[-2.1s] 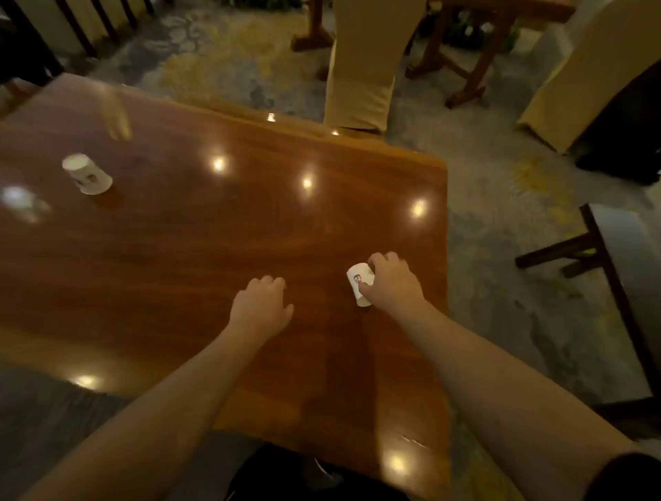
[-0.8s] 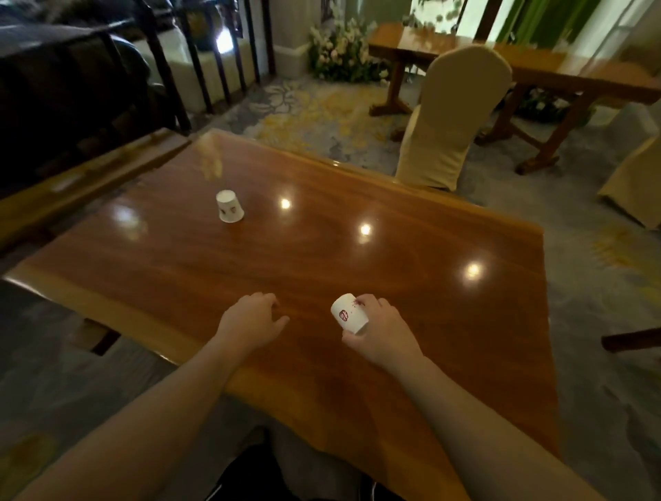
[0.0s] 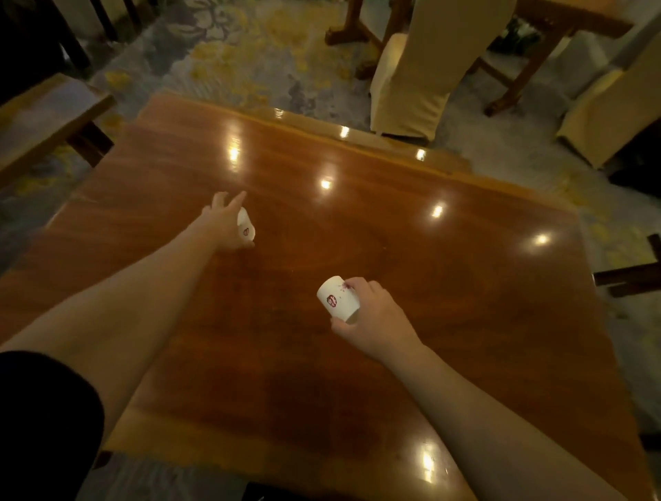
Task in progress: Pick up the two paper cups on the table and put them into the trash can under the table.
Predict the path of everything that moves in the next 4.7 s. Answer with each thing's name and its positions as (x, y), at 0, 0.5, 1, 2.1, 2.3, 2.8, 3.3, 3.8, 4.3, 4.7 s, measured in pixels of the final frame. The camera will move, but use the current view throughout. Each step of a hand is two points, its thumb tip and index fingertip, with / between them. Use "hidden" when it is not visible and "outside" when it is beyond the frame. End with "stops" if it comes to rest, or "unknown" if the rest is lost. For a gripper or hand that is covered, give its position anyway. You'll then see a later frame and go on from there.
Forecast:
white paper cup with red logo: (339, 299) (382, 304) (507, 394) outside outside outside outside outside outside hidden
white paper cup with red logo: (244, 225) (282, 243) (415, 385) outside outside outside outside outside outside hidden
left hand: (252, 247)/(241, 194) (293, 248)/(278, 222) (424, 400)/(406, 359) outside outside outside outside (472, 495)/outside outside outside
right hand: (331, 318)/(347, 281) (374, 325)/(390, 285) (511, 426)/(513, 368) outside outside outside outside outside outside outside

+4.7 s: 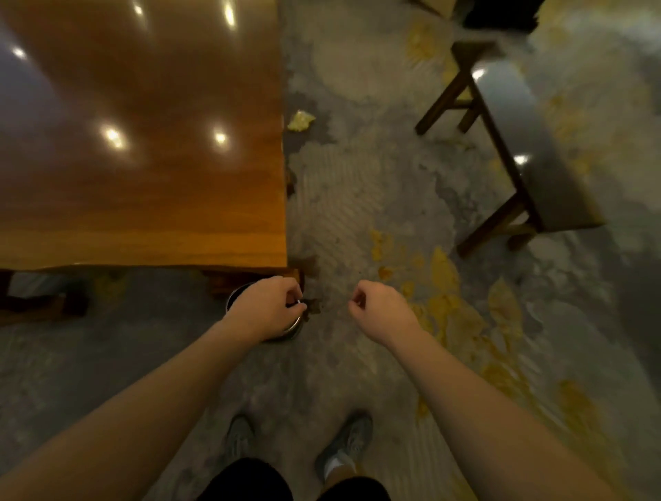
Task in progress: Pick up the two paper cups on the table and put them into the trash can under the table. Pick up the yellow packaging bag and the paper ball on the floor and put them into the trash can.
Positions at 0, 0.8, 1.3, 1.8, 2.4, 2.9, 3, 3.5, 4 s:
left hand: (306, 305)/(302, 297) (412, 117)/(402, 111) (407, 21)/(398, 22) outside outside (298, 36)/(292, 44) (300, 52)/(292, 58) (312, 114)/(297, 113) (300, 106)/(295, 106)
right hand: (351, 301)/(355, 305) (480, 129)/(487, 131) (463, 17)/(469, 19) outside outside (314, 23)/(318, 26) (313, 41)/(316, 45) (319, 99)/(306, 100) (319, 102)/(311, 107)

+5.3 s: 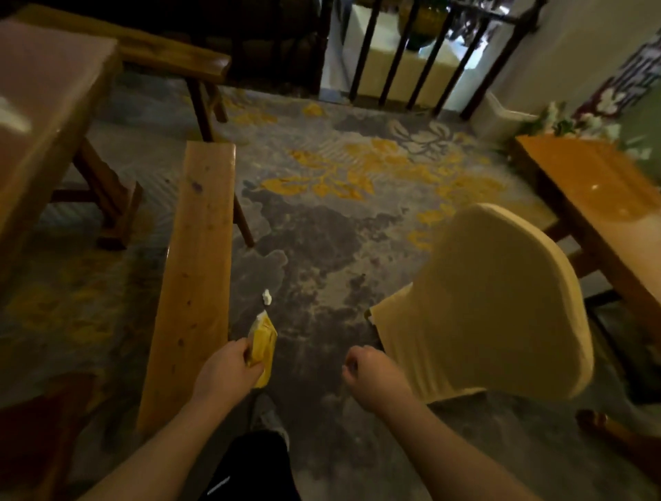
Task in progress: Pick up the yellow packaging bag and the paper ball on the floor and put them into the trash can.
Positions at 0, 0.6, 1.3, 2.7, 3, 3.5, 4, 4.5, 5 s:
yellow packaging bag: (261, 348) (272, 293) (262, 308) (264, 231) (211, 227) (63, 357) hidden hidden hidden
crumpled white paper ball: (266, 297) (266, 297) (266, 297) (298, 225) (281, 210) (168, 258) outside hidden hidden
left hand: (265, 363)/(260, 356) (277, 292)/(271, 292) (266, 306)/(263, 307) (268, 230)/(262, 228) (214, 228)/(204, 227) (87, 363)/(54, 369) unknown
right hand: (343, 365)/(347, 366) (313, 277)/(318, 281) (282, 295)/(275, 293) (300, 228)/(294, 223) (282, 213)/(280, 209) (174, 261)/(164, 261) outside unknown

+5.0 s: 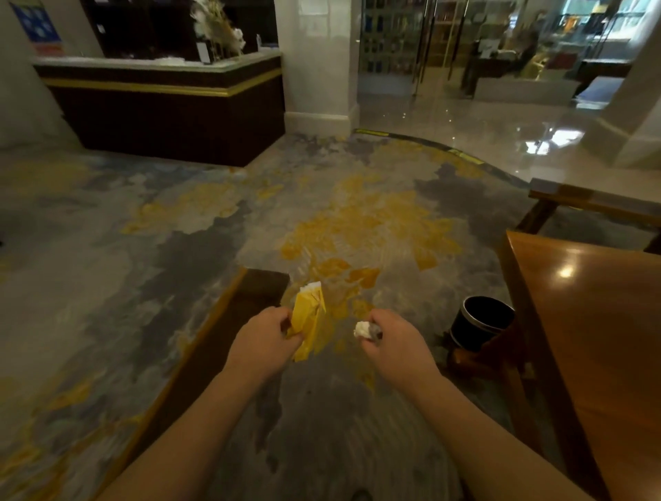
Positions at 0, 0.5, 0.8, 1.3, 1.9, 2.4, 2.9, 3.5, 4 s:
yellow packaging bag: (307, 319) (322, 219) (347, 183) (420, 174) (503, 169) (536, 191) (508, 246) (497, 299) (503, 276)
crumpled white paper ball: (364, 331) (362, 235) (381, 203) (438, 191) (515, 189) (520, 198) (488, 245) (485, 298) hidden
left hand: (306, 334)/(295, 334) (319, 231)/(313, 228) (344, 195)/(340, 193) (415, 183)/(413, 181) (496, 176)/(496, 174) (529, 193)/(531, 194) (504, 245)/(506, 248) (493, 296)/(505, 302) (499, 271)/(500, 273)
right hand: (362, 339)/(369, 333) (359, 236)/(363, 234) (378, 201)/(382, 201) (435, 191)/(438, 191) (510, 192)/(514, 190) (516, 202)/(520, 204) (489, 248)/(488, 253) (483, 296)/(481, 307) (492, 271)/(494, 274)

